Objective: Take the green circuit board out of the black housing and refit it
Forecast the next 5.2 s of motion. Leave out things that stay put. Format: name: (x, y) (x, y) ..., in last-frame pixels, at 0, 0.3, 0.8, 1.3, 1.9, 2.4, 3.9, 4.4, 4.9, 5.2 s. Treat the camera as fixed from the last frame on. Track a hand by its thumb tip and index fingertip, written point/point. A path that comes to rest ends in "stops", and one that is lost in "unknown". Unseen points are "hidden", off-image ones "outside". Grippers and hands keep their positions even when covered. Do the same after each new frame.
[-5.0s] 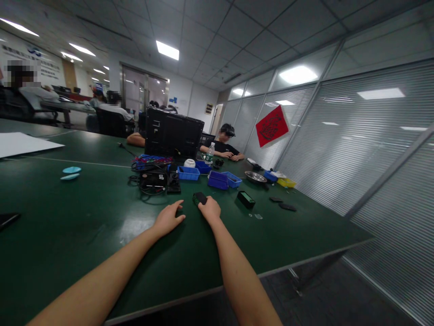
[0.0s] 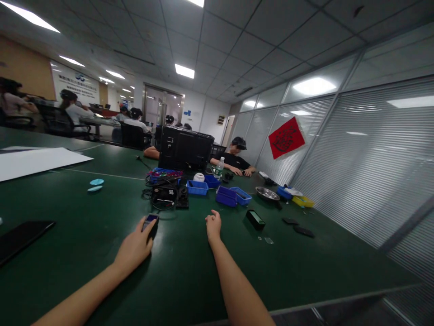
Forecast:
black plastic housing: (151, 225) (124, 218) (121, 216) (107, 212) (107, 212) (144, 218) (220, 217) (226, 218) (227, 218) (228, 210)
left hand: (151, 234)/(156, 218) (128, 226)/(129, 212) (128, 220)/(114, 206) (114, 213)/(93, 205) (114, 213)/(99, 209) (149, 222)/(139, 212) (177, 235)/(184, 221) (178, 235)/(184, 223) (179, 235)/(184, 227) (179, 235)/(185, 228)
right hand: (210, 215)/(212, 209) (204, 218)/(204, 211) (205, 216)/(204, 212) (206, 216)/(204, 213) (205, 216)/(202, 214) (195, 215)/(192, 215) (218, 222)/(226, 212) (225, 221)/(237, 216) (226, 222)/(233, 221) (225, 215)/(233, 212)

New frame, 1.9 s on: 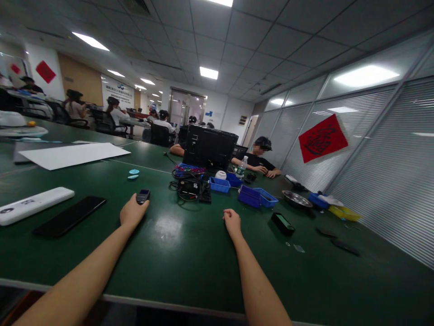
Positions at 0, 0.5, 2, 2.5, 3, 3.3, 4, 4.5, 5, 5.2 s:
black plastic housing: (143, 197) (172, 207) (244, 216) (250, 218) (251, 219) (254, 209) (230, 219) stops
left hand: (148, 199)/(136, 194) (176, 211)/(168, 202) (200, 227)/(207, 215) (201, 227)/(207, 217) (202, 227)/(207, 221) stops
right hand: (227, 214)/(224, 212) (218, 211)/(215, 211) (240, 222)/(250, 213) (249, 221)/(261, 218) (249, 222)/(257, 223) (250, 214)/(258, 212) (251, 218)/(258, 217) (256, 217)/(255, 222) (255, 220)/(254, 222) (255, 216)/(256, 215)

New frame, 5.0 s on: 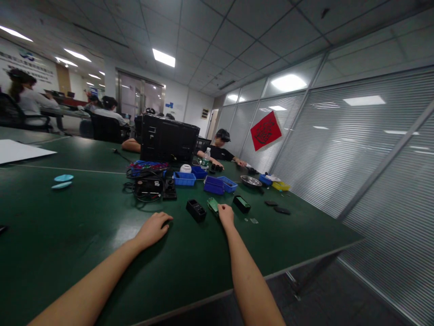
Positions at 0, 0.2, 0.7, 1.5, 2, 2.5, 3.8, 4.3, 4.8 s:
black plastic housing: (196, 210) (196, 210) (194, 213) (193, 214) (187, 222) (186, 224) (185, 223) stops
green circuit board: (214, 206) (214, 205) (218, 207) (218, 207) (215, 205) (209, 206) (188, 214) (186, 217) (185, 217)
left hand: (168, 226)/(174, 220) (168, 225)/(174, 220) (168, 225)/(173, 220) (172, 223)/(173, 209) (182, 230)/(184, 215) (180, 231)/(182, 213) (179, 228)/(178, 208) stops
right hand: (219, 205)/(218, 207) (219, 202)/(219, 201) (203, 206)/(201, 213) (192, 214)/(195, 207) (216, 200)/(218, 199) (210, 210)/(213, 204) (195, 219)/(193, 210) (192, 222)/(190, 212) (191, 224)/(189, 213)

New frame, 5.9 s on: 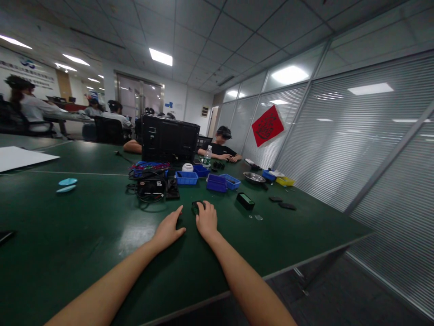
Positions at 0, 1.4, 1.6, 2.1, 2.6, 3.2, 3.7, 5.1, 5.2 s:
black plastic housing: (197, 210) (199, 212) (198, 212) (174, 212) (169, 212) (145, 214) (115, 206) (133, 210) (142, 210)
left hand: (183, 229)/(182, 206) (179, 223)/(176, 204) (182, 221)/(176, 204) (181, 219)/(174, 203) (170, 217)/(171, 203) (146, 220)/(146, 207) (119, 210)/(113, 201) (138, 212)/(128, 205) (145, 214)/(138, 206)
right hand: (197, 215)/(198, 203) (206, 204)/(206, 201) (200, 207)/(201, 201) (190, 203)/(180, 205) (205, 199)/(199, 202) (207, 208)/(208, 207) (207, 209)/(207, 207) (204, 209)/(203, 208) (204, 209)/(203, 208)

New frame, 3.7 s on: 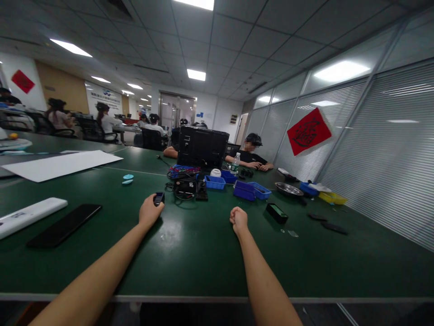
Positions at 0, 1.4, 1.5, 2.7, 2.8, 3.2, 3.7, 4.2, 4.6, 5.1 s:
black plastic housing: (158, 199) (171, 205) (178, 206) (215, 211) (217, 211) (235, 209) (224, 210) (235, 211) (238, 210) (245, 211)
left hand: (161, 203)/(157, 195) (174, 207)/(167, 200) (180, 209)/(175, 202) (214, 234)/(216, 215) (214, 234)/(217, 216) (209, 227)/(212, 216) stops

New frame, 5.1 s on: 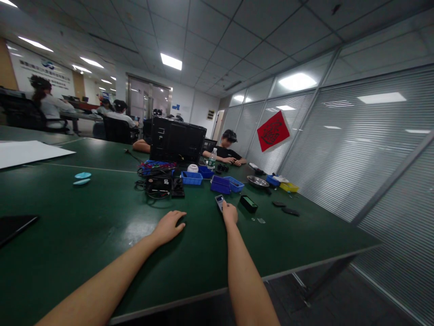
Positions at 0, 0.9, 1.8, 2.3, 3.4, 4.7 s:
black plastic housing: (221, 204) (222, 203) (200, 216) (200, 218) (200, 217) (195, 216)
green circuit board: hidden hidden (224, 204) (224, 204) (218, 205) (212, 207)
left hand: (184, 224)/(187, 214) (184, 223)/(187, 216) (183, 223)/(185, 210) (184, 223)/(186, 212) (200, 227)/(204, 220) (194, 221)/(192, 205)
right hand: (225, 201)/(225, 206) (222, 206)/(229, 203) (209, 210)/(207, 214) (200, 213)/(203, 203) (217, 206)/(223, 204) (214, 210)/(219, 207)

